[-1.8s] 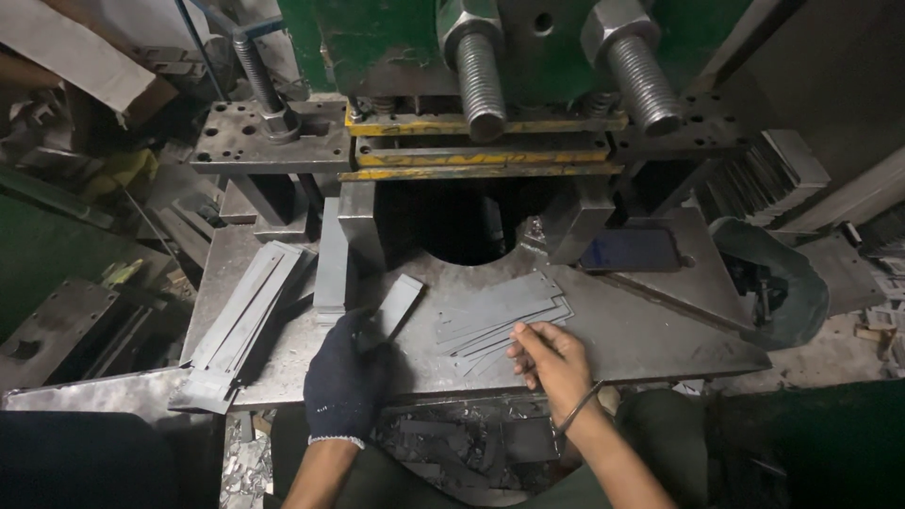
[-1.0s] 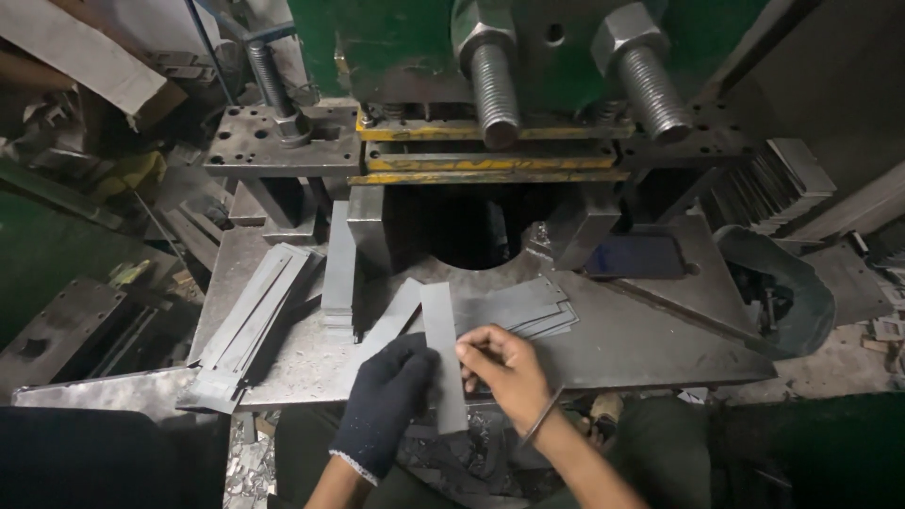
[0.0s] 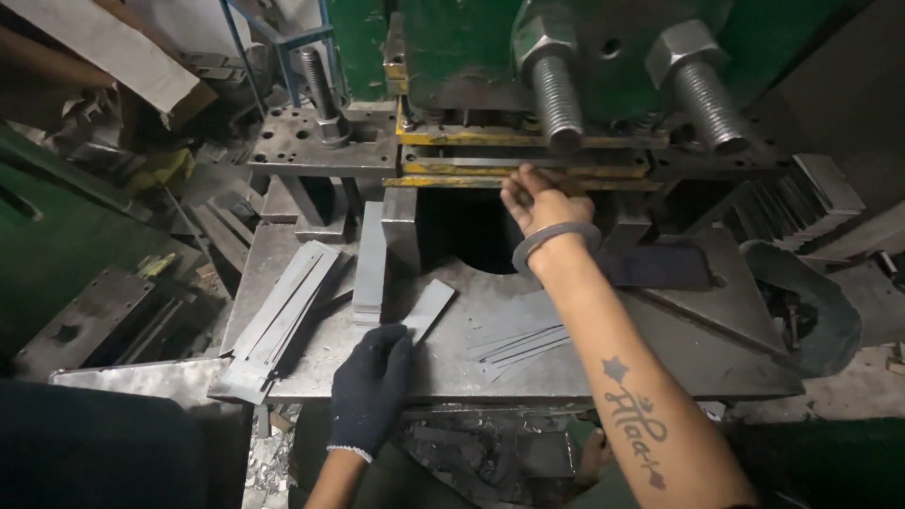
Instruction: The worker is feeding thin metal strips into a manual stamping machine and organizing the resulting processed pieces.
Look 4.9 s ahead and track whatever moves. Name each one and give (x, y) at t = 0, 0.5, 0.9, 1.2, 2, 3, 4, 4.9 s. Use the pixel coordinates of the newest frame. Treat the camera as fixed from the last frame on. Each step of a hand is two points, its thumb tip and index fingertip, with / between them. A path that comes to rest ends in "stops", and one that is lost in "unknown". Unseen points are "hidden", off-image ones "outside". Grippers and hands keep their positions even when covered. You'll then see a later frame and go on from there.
narrow metal strip: (495, 161) (524, 157) (527, 157) (524, 200) (518, 307) stops
narrow metal strip: hidden hidden hidden hidden (411, 332) (459, 358) (523, 160) (529, 199)
left hand: (404, 349)/(402, 336) (403, 347)/(402, 335) (403, 350)/(403, 338) (402, 349)/(402, 336) (408, 361)/(401, 334) (438, 365)/(443, 350) (413, 345)/(413, 335) (407, 348)/(408, 336)
right hand: (529, 172)/(533, 174) (543, 174)/(543, 175) (549, 175)/(553, 175) (552, 190)/(562, 174) (546, 339)/(542, 341) (475, 353)/(475, 344) (545, 171)/(547, 172) (548, 186)/(558, 178)

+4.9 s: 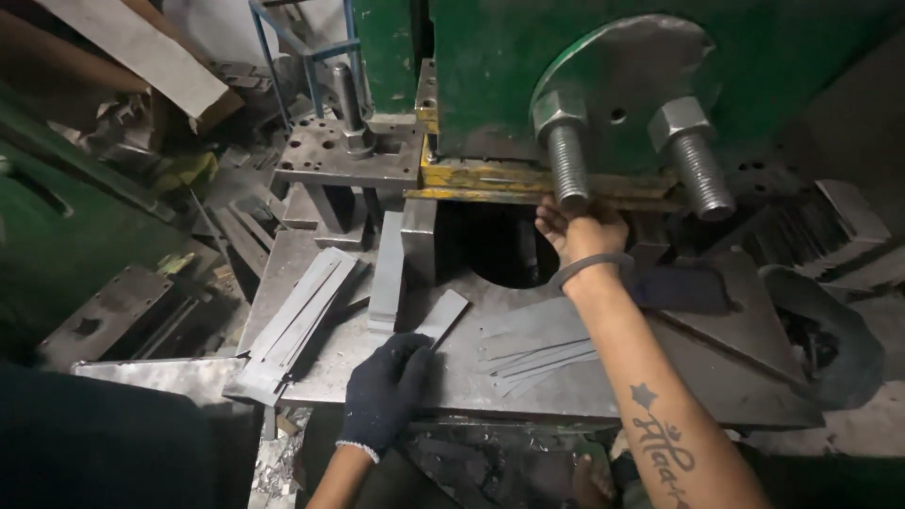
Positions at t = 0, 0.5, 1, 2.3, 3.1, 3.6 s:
narrow metal strip: (547, 216) (550, 239) (526, 307) stops
dark blue smartphone: (679, 288) (679, 288) (679, 288) (689, 232) (687, 234) (683, 245)
left hand: (422, 358)/(423, 346) (424, 362)/(425, 350) (425, 364)/(427, 351) (424, 361)/(423, 352) (425, 363)/(423, 353) (368, 346)/(372, 330)
right hand: (566, 204)/(576, 196) (568, 248)/(558, 251) (615, 359)/(615, 342) (684, 256)/(727, 236) (692, 254)/(729, 230) (663, 295)/(698, 281)

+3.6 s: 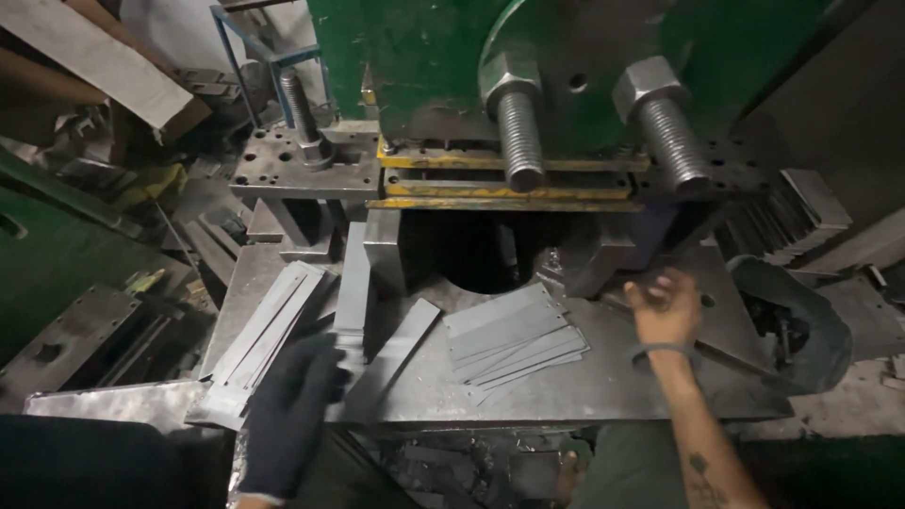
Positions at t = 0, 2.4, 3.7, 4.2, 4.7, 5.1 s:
wide metal strip: hidden hidden hidden hidden (427, 328) (559, 336)
wide metal strip: hidden hidden hidden hidden (381, 311) (523, 314)
right hand: (631, 289)/(664, 273) (607, 382)/(604, 388) (588, 360)/(585, 367) (589, 362)/(586, 368) (573, 352)/(571, 358) (553, 345)/(546, 329)

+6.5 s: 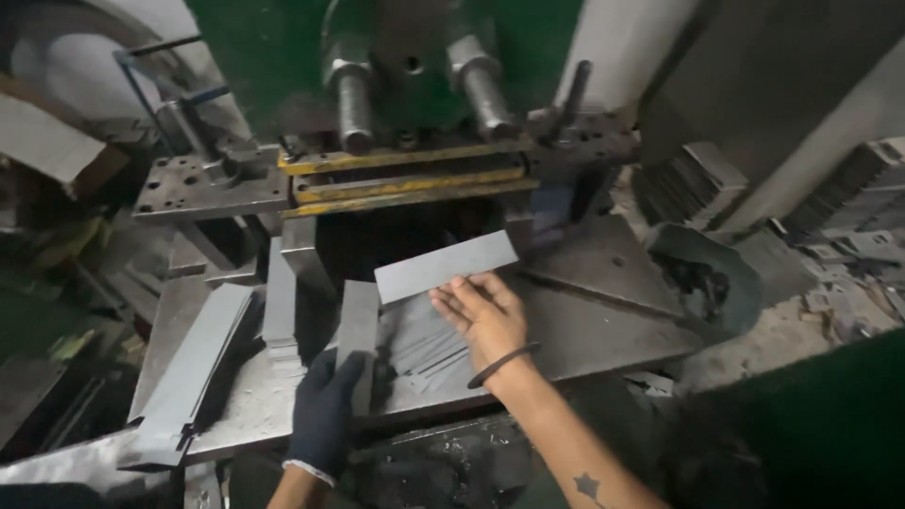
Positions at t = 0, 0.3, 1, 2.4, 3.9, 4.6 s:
pile of punched metal strips: (430, 344) (430, 344) (430, 344) (430, 344) (450, 340) (498, 406)
wide metal strip: (445, 266) (436, 198) (406, 186) hidden hidden hidden
wide metal strip: (356, 345) (358, 352) (354, 356) (131, 352) hidden hidden
left hand: (358, 364)/(361, 358) (356, 370)/(364, 361) (352, 371)/(361, 362) (156, 390)/(130, 337) (444, 376)/(430, 310) (475, 439)/(484, 380)
right hand: (462, 282)/(464, 284) (447, 219)/(454, 223) (419, 197)/(418, 196) (372, 346)/(370, 353) (444, 401)/(440, 325) (521, 412)/(495, 375)

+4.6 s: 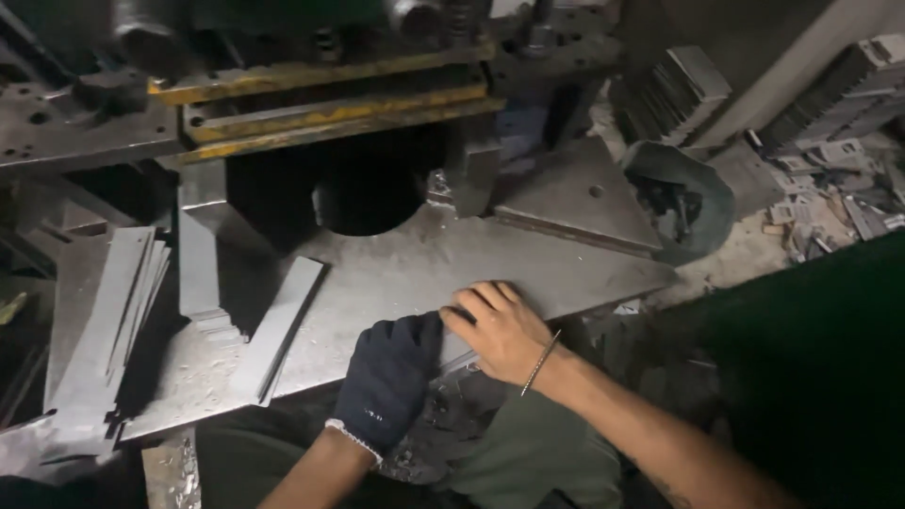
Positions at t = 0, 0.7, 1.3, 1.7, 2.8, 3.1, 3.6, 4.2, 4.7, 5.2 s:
pile of punched metal strips: (452, 344) (582, 361) (643, 416) hidden hidden hidden hidden hidden hidden hidden
small bunch of metal strips: hidden hidden hidden hidden (308, 307) (289, 325) (296, 311) (286, 304) (344, 324) (357, 307)
left hand: (430, 379)/(434, 321) (541, 352)/(553, 330) (569, 378)/(585, 353) (548, 377)/(566, 346) (318, 317)/(306, 302) (287, 336)/(284, 330) (296, 325)/(288, 315) (284, 322)/(284, 318) (331, 319)/(367, 317) (378, 313)/(375, 298)
right hand: (477, 347)/(446, 313) (590, 389)/(586, 358) (685, 446)/(684, 455) (658, 460)/(669, 447) (449, 327)/(447, 311) (432, 332)/(424, 319) (440, 325)/(433, 314) (443, 325)/(435, 315) (428, 316)/(419, 311) (413, 312)/(414, 306)

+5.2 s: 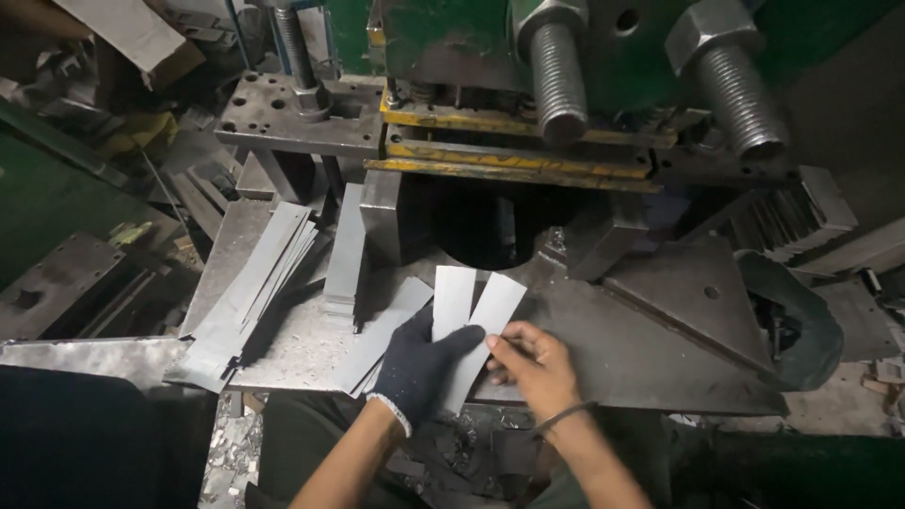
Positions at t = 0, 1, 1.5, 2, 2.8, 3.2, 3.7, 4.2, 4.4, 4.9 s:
small bunch of metal strips: (451, 325) (438, 324) (437, 320) (434, 323) (431, 325) (423, 322) (429, 332) stops
narrow metal strip: (481, 341) (509, 140) (515, 136) (518, 138) (538, 216) (548, 337) (523, 327) stops
narrow metal strip: hidden (473, 346) (472, 342) (470, 345) (465, 343) (455, 339) (485, 319) (500, 150) (499, 145) (508, 145)
left hand: (470, 337)/(467, 322) (463, 340)/(461, 325) (464, 337)/(459, 325) (461, 337)/(457, 326) (453, 338)/(450, 321) (444, 336)/(448, 324) (434, 323)/(446, 324) (420, 313)/(441, 313) stops
right hand: (491, 347)/(492, 341) (542, 164)/(550, 164) (555, 161)/(564, 166) (554, 168)/(566, 171) (576, 236)/(573, 235) (576, 342)/(570, 345) (492, 329)/(493, 322) (531, 165)/(536, 164) (529, 160)/(532, 157) (540, 162)/(541, 162)

